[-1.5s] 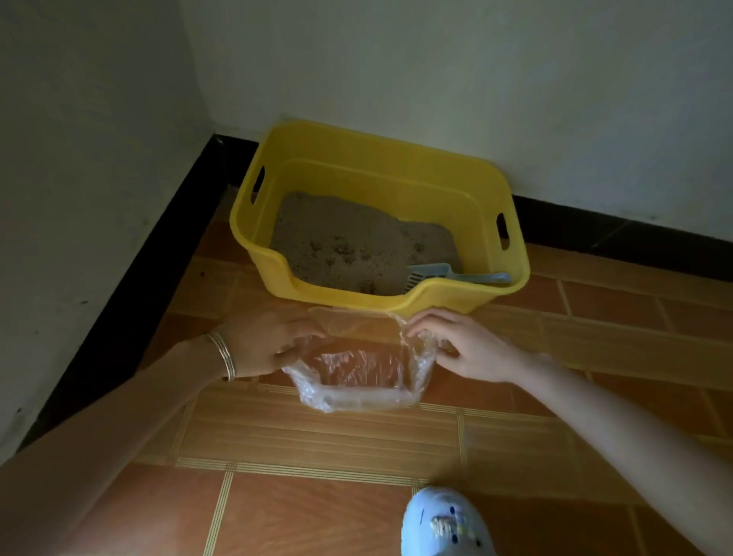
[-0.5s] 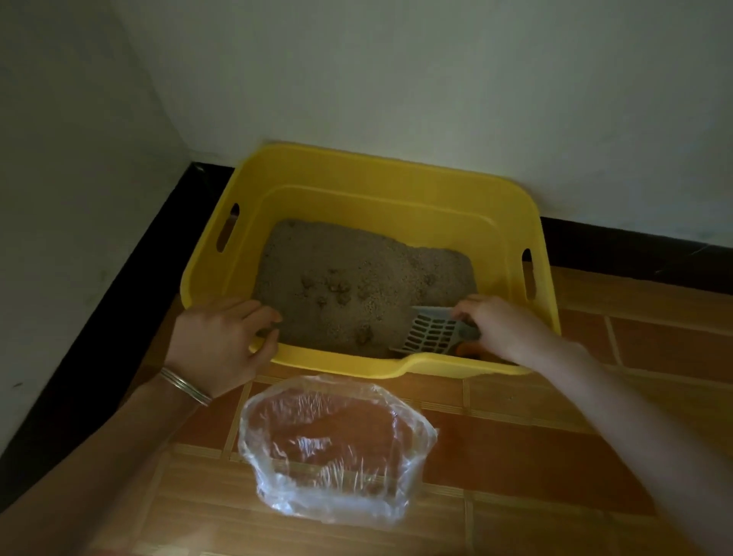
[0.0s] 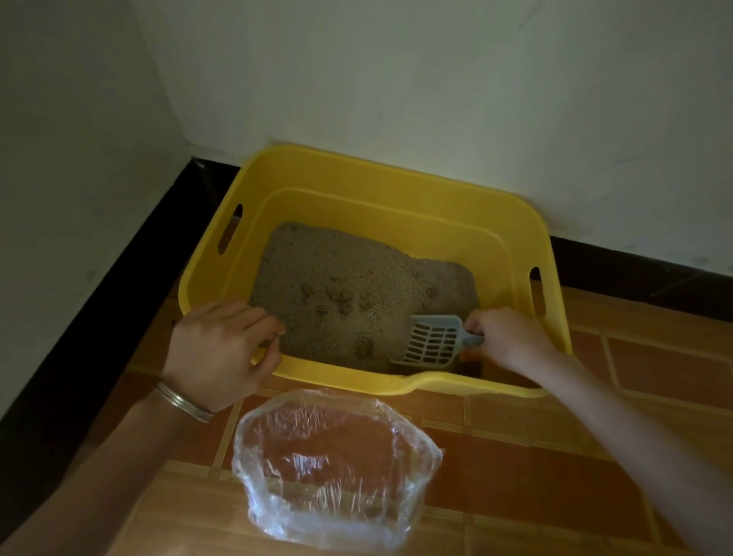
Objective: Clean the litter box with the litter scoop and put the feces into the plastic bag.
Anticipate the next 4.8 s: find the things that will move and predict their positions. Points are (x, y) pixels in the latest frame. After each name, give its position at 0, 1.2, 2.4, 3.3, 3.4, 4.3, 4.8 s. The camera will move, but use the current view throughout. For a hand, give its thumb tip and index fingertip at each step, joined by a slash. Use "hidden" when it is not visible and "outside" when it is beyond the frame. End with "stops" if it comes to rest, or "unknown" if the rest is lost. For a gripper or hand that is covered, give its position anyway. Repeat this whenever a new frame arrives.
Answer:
light blue litter scoop: (441, 342) (360, 332) (414, 311) (323, 282) (314, 278) (366, 303) (410, 292)
clumps of cat feces: (340, 299) (340, 299) (340, 299) (302, 279) (297, 274) (352, 298) (401, 288)
right hand: (459, 353)/(460, 333) (381, 339)/(377, 326) (440, 317)/(437, 306) (341, 287)/(342, 276) (334, 282)/(335, 271) (394, 315)/(390, 301) (433, 299)/(434, 289)

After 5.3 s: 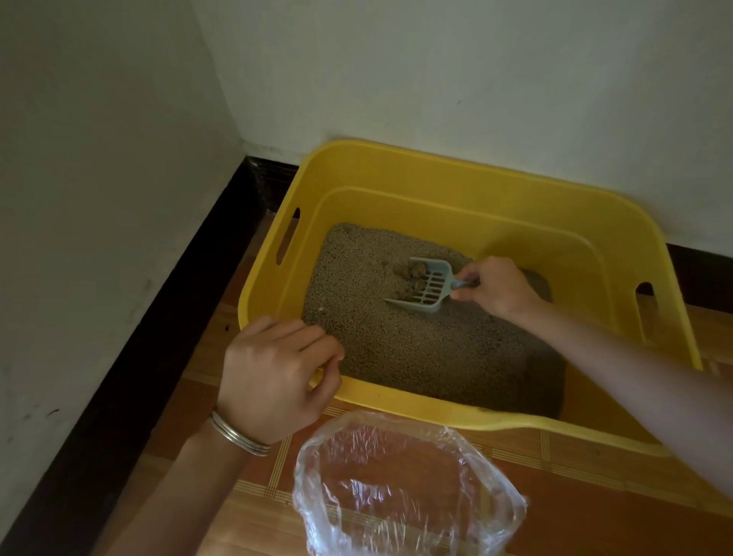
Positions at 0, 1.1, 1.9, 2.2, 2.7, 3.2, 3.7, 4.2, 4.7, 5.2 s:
clear plastic bag: (403, 490) (403, 490) (405, 513) (398, 516) (401, 498) (405, 491) (405, 493) (396, 486) stops
light blue litter scoop: (429, 285) (439, 323) (461, 476) (444, 491) (424, 472) (419, 467) (425, 466) (518, 357) (540, 287) (524, 259)
clumps of cat feces: (413, 279) (429, 319) (434, 464) (423, 475) (407, 459) (388, 493) (377, 513) stops
left hand: (336, 351)/(338, 362) (333, 359)/(334, 373) (306, 502)/(318, 472) (300, 521)/(324, 488) (305, 521)/(328, 492) (308, 513)/(324, 488) (306, 512)/(324, 486) (347, 438)/(367, 405) (386, 368)/(380, 345) (388, 378)/(385, 348)
right hand: (450, 294)/(451, 283) (482, 341)/(475, 318) (532, 513)/(510, 457) (490, 508)/(476, 465) (497, 493)/(471, 462) (499, 472)/(466, 454) (498, 478)/(469, 457) (583, 402)/(572, 356) (589, 296)/(580, 282) (581, 234)/(557, 234)

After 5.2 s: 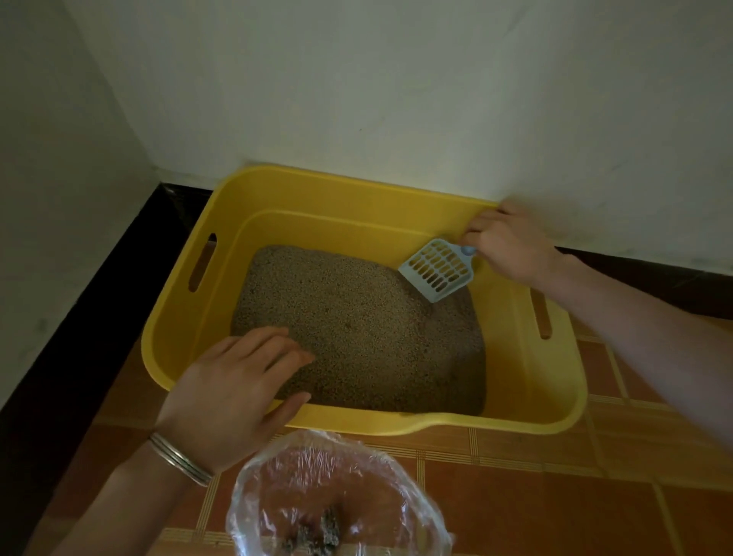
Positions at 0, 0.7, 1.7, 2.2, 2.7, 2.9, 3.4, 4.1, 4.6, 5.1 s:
light blue litter scoop: (441, 268) (439, 290) (442, 353) (410, 349) (399, 320) (400, 324) (408, 325) (302, 343) (317, 317) (369, 326)
left hand: (307, 394)/(307, 365) (304, 394)/(304, 369) (302, 397)/(300, 374) (253, 387)/(248, 372) (244, 389)/(240, 373) (247, 388)/(238, 374) (245, 389)/(243, 375) (247, 389)/(249, 376) (245, 389)/(249, 372) (244, 392)/(245, 377)
right hand: (484, 242)/(467, 244) (457, 268)/(439, 266) (458, 336)/(437, 328) (442, 333)/(420, 323) (440, 319)/(423, 299) (440, 324)/(423, 303) (444, 318)/(428, 302) (326, 342)/(314, 333) (356, 332)/(346, 305) (412, 345)/(402, 315)

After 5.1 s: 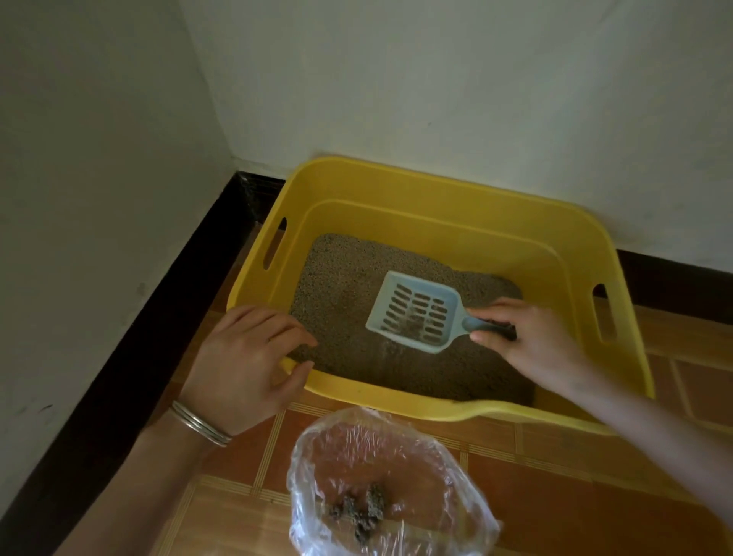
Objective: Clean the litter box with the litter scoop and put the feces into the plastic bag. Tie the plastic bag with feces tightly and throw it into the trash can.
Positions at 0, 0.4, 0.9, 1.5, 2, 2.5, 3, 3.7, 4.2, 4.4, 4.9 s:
clear plastic bag: (389, 487) (389, 487) (389, 487) (390, 495) (392, 493) (383, 491) (381, 497) (385, 492) (380, 508) (372, 504) (377, 458)
light blue litter scoop: (426, 314) (433, 338) (423, 460) (409, 470) (416, 463) (504, 365) (496, 368) (516, 391) stops
left hand: (310, 362)/(310, 350) (306, 389)/(310, 364) (293, 453)/(302, 429) (309, 499)/(321, 458) (309, 499)/(322, 463) (306, 486)/(323, 446) (319, 476)/(329, 436) (324, 472)/(335, 438) (294, 472)/(323, 445) (312, 462)/(349, 442) (298, 430)/(316, 412)
right hand: (468, 336)/(458, 307) (483, 357)/(471, 321) (486, 478)/(466, 432) (487, 472)/(458, 454) (495, 500)/(461, 456) (555, 409)/(558, 367) (529, 373)/(526, 364) (484, 542)/(461, 510) (474, 534)/(457, 522) (482, 516)/(456, 487) (483, 440)/(472, 414)

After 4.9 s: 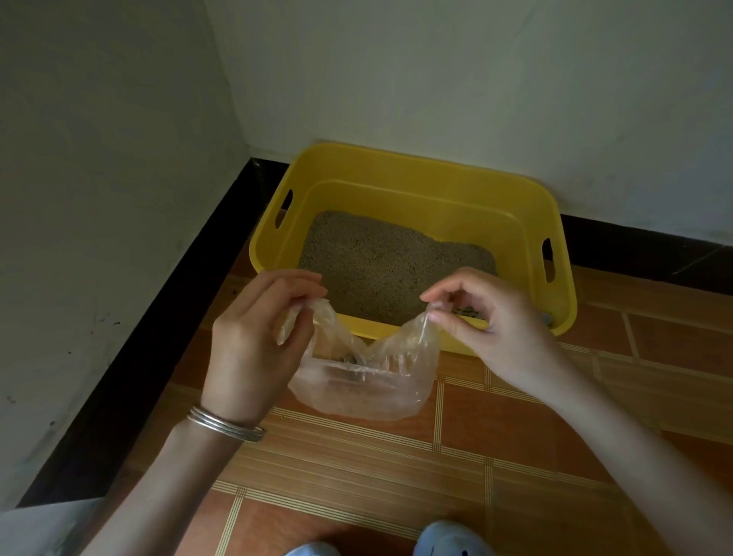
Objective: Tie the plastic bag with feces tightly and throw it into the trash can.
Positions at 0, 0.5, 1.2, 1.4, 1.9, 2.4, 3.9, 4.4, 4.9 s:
clear plastic bag: (364, 367) (358, 343) (366, 379) (367, 384) (364, 384) (364, 387) (363, 395) (362, 381) (359, 389)
left hand: (303, 301)/(315, 290) (317, 285)/(315, 295) (330, 308)/(348, 296) (347, 326)/(356, 306) (362, 333)/(361, 337) (371, 342)/(367, 345) (366, 364)/(372, 360) (349, 355)/(346, 350) (290, 368)/(286, 362)
right hand: (429, 314)/(420, 295) (435, 284)/(434, 297) (392, 330)/(385, 308) (383, 338)/(385, 314) (367, 354)/(370, 331) (364, 357)/(366, 350) (376, 353)/(386, 353) (389, 353)/(400, 354) (437, 393)/(440, 394)

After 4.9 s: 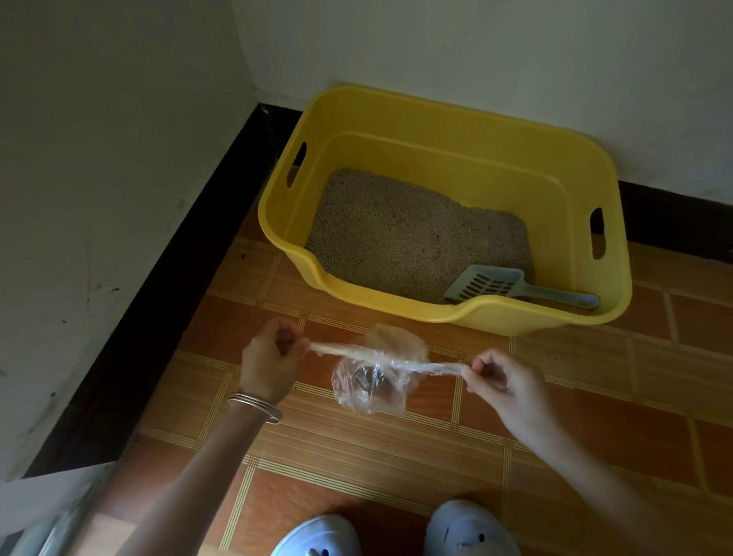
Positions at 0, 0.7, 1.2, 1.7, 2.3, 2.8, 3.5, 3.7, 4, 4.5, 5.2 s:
clear plastic bag: (379, 370) (379, 377) (388, 364) (383, 361) (396, 355) (403, 355) hidden hidden hidden hidden hidden
left hand: (303, 342)/(299, 335) (373, 309)/(371, 289) (375, 309)/(377, 293) (386, 323)/(380, 298) (384, 328)/(384, 297) (371, 308)/(378, 288) outside unknown
right hand: (462, 377)/(468, 379) (400, 330)/(403, 311) (402, 322)/(407, 317) (389, 326)/(395, 308) (399, 316)/(400, 316) (418, 309)/(417, 310) unknown

